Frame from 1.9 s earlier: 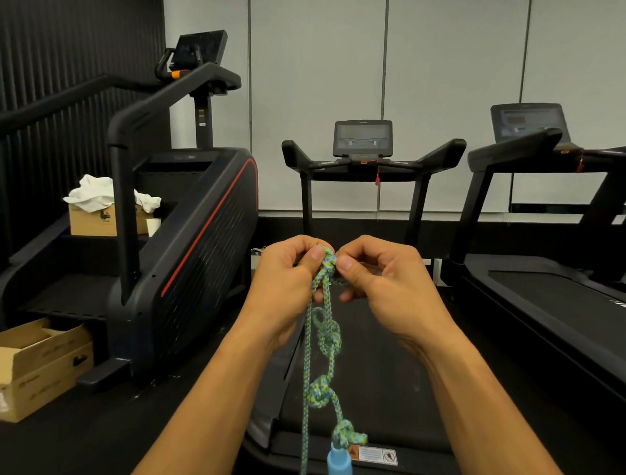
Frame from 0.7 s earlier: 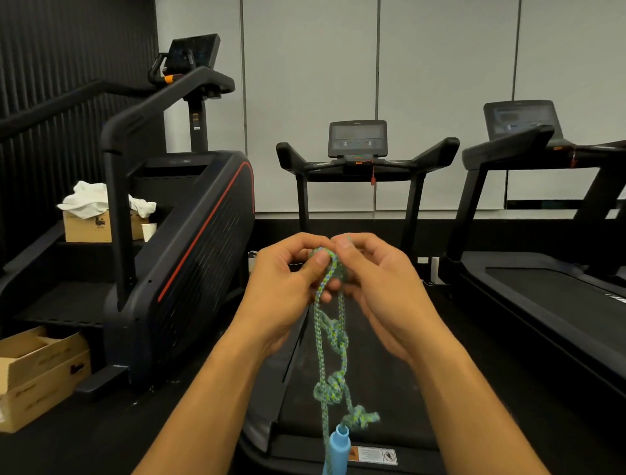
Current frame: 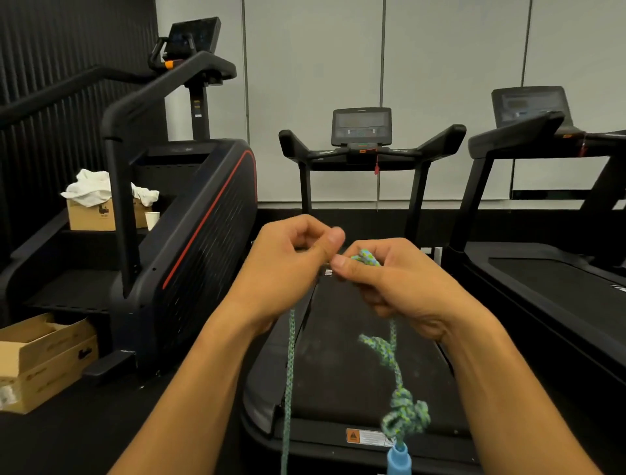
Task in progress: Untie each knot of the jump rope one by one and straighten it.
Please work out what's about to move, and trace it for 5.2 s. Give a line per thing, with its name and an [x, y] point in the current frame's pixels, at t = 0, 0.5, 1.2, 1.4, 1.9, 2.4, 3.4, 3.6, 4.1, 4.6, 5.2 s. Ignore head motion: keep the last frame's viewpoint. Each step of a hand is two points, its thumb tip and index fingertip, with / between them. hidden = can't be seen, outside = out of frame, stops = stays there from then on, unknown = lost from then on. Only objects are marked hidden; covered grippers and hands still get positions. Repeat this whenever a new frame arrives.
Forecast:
green jump rope with blue handles: [387, 353] [397, 338] [368, 345] [388, 326] [357, 329] [384, 320] [351, 325] [301, 315] [341, 286] [345, 276] [314, 302]
left hand: [339, 232]/[339, 246] [244, 205]/[256, 203] [281, 228]/[291, 229] [259, 215]/[272, 211] [349, 251]/[345, 248] [300, 228]/[314, 231] [325, 230]/[327, 226] [320, 230]/[329, 224] [319, 223]/[324, 215] [363, 227]/[363, 217] [331, 229]/[325, 217]
right hand: [328, 261]/[342, 279] [378, 228]/[385, 230] [360, 245]/[361, 244] [358, 242]/[359, 243] [337, 245]/[339, 247] [337, 258]/[339, 251] [338, 246]/[342, 232] [341, 260]/[336, 228] [357, 232]/[359, 212] [367, 213]/[377, 199] [336, 245]/[326, 205]

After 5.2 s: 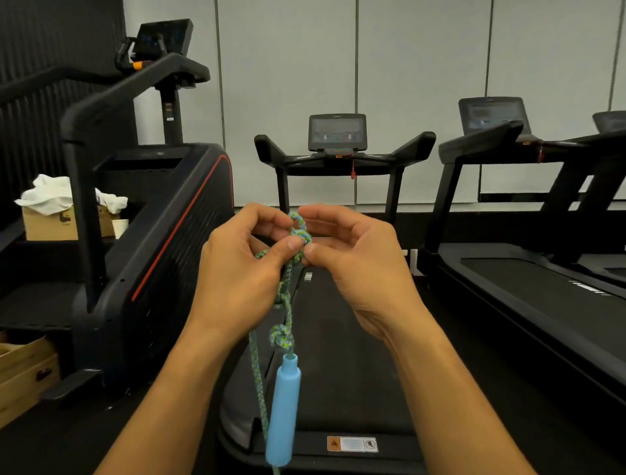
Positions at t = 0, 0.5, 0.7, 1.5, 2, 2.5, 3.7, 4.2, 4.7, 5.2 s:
green jump rope with blue handles: [286, 313] [289, 301] [297, 295] [308, 313] [313, 297] [308, 314] [298, 325] [302, 331] [287, 333] [282, 332]
left hand: [302, 238]/[296, 226] [288, 228]/[289, 225] [297, 237]/[300, 226] [301, 240]/[297, 225] [306, 254]/[310, 245] [298, 232]/[277, 211] [294, 244]/[298, 240] [300, 241]/[310, 226] [298, 243]/[310, 236] [292, 241]/[304, 232]
right hand: [307, 254]/[296, 214] [295, 240]/[300, 226] [300, 248]/[299, 222] [314, 241]/[315, 222] [318, 244]/[314, 232] [313, 234]/[308, 227] [299, 259]/[301, 253] [303, 257]/[307, 254] [310, 258]/[306, 258] [291, 255]/[302, 257]

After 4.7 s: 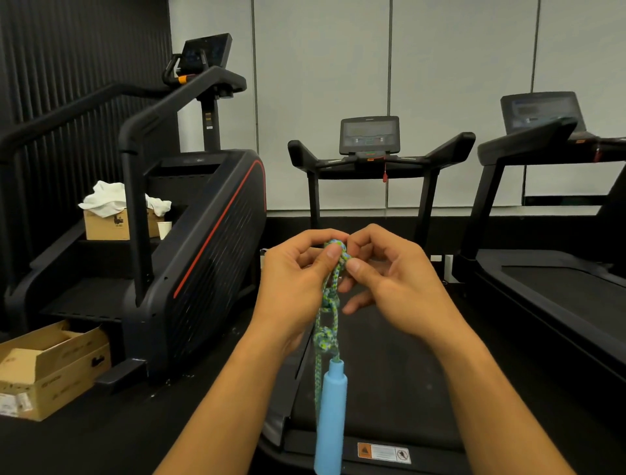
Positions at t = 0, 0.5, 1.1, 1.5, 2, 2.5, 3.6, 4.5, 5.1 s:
green jump rope with blue handles: [326, 335] [321, 334] [318, 336] [321, 337] [320, 338] [329, 343] [325, 343] [342, 364] [356, 344]
left hand: [337, 247]/[350, 241] [331, 245]/[343, 237] [330, 246]/[344, 239] [336, 244]/[351, 240] [333, 244]/[349, 240] [339, 250]/[354, 243] [335, 248]/[349, 245] [322, 240]/[338, 246] [322, 234]/[336, 240]
right hand: [349, 263]/[346, 262] [331, 259]/[342, 261] [327, 261]/[342, 265] [348, 264]/[348, 265] [333, 253]/[343, 266] [334, 257]/[353, 276] [340, 257]/[347, 274] [365, 242]/[368, 263] [395, 219]/[392, 243]

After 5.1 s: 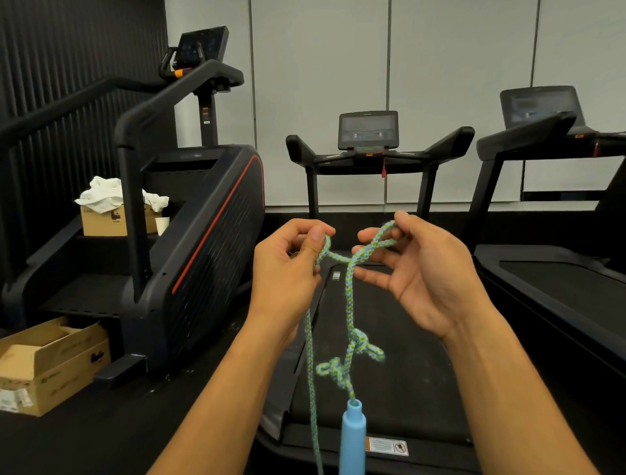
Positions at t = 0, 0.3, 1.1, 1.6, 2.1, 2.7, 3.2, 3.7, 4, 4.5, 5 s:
green jump rope with blue handles: [354, 338] [371, 344] [431, 359] [420, 356] [414, 357] [404, 304] [366, 326] [374, 305] [366, 285] outside outside
left hand: [320, 228]/[334, 234] [329, 231]/[342, 236] [335, 249]/[345, 252] [212, 205]/[225, 209] [329, 225]/[332, 224] [278, 215]/[282, 227] [371, 283]/[387, 251] [346, 241]/[345, 243] [327, 223]/[320, 253] [342, 248]/[352, 248] [335, 288]/[343, 295]
right hand: [394, 212]/[390, 236] [393, 212]/[381, 232] [341, 264]/[342, 268] [374, 253]/[382, 277] [352, 238]/[347, 261] [363, 260]/[355, 265] [354, 259]/[363, 258] [367, 248]/[361, 240] [369, 276]/[361, 235] [354, 244]/[352, 235] [348, 291]/[340, 291]

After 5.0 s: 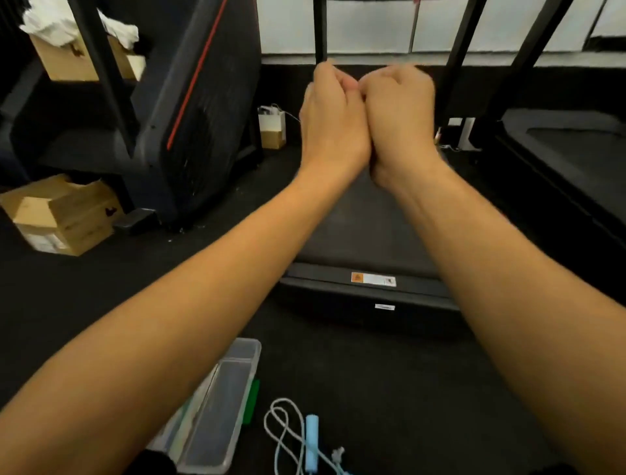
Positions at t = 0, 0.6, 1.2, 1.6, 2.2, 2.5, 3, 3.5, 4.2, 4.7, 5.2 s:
green jump rope with blue handles: [305, 443] [305, 443] [316, 455] [313, 443] [327, 286] [384, 83] outside outside outside [358, 32] [378, 48]
left hand: [345, 85]/[355, 91] [339, 395]/[337, 378] [332, 460]/[343, 445] [325, 454]/[337, 446] [341, 277]/[345, 273] [354, 137]/[363, 119] outside outside outside [358, 17]/outside [372, 32]/outside
right hand: [361, 90]/[351, 90] [346, 390]/[342, 378] [357, 473]/[348, 467] outside/[336, 473] [351, 278]/[347, 262] [365, 106]/[353, 108] outside outside outside outside [382, 7]/outside

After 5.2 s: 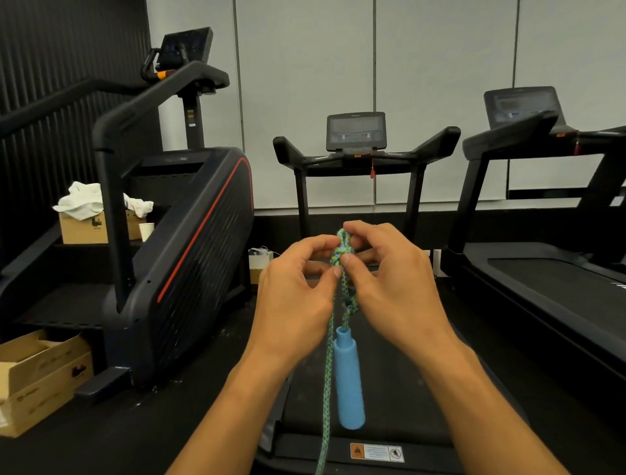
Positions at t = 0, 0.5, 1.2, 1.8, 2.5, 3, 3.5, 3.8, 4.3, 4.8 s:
green jump rope with blue handles: [343, 323] [349, 323] [347, 322] [360, 320] [339, 321] [337, 325] [324, 324] [355, 309] [401, 279] [419, 253]
left hand: [339, 268]/[344, 239] [336, 276]/[352, 230] [343, 272]/[353, 234] [342, 273]/[356, 256] [341, 260]/[347, 241] [343, 258]/[355, 269] [335, 242]/[346, 264] [317, 253]/[329, 254] [319, 246]/[334, 265] [320, 260]/[330, 258]
right hand: [345, 253]/[342, 219] [352, 242]/[345, 222] [352, 251]/[338, 231] [370, 246]/[374, 231] [351, 249]/[338, 237] [352, 256]/[358, 250] [331, 278]/[325, 250] [350, 287]/[346, 245] [402, 266]/[415, 235] [453, 254]/[473, 235]

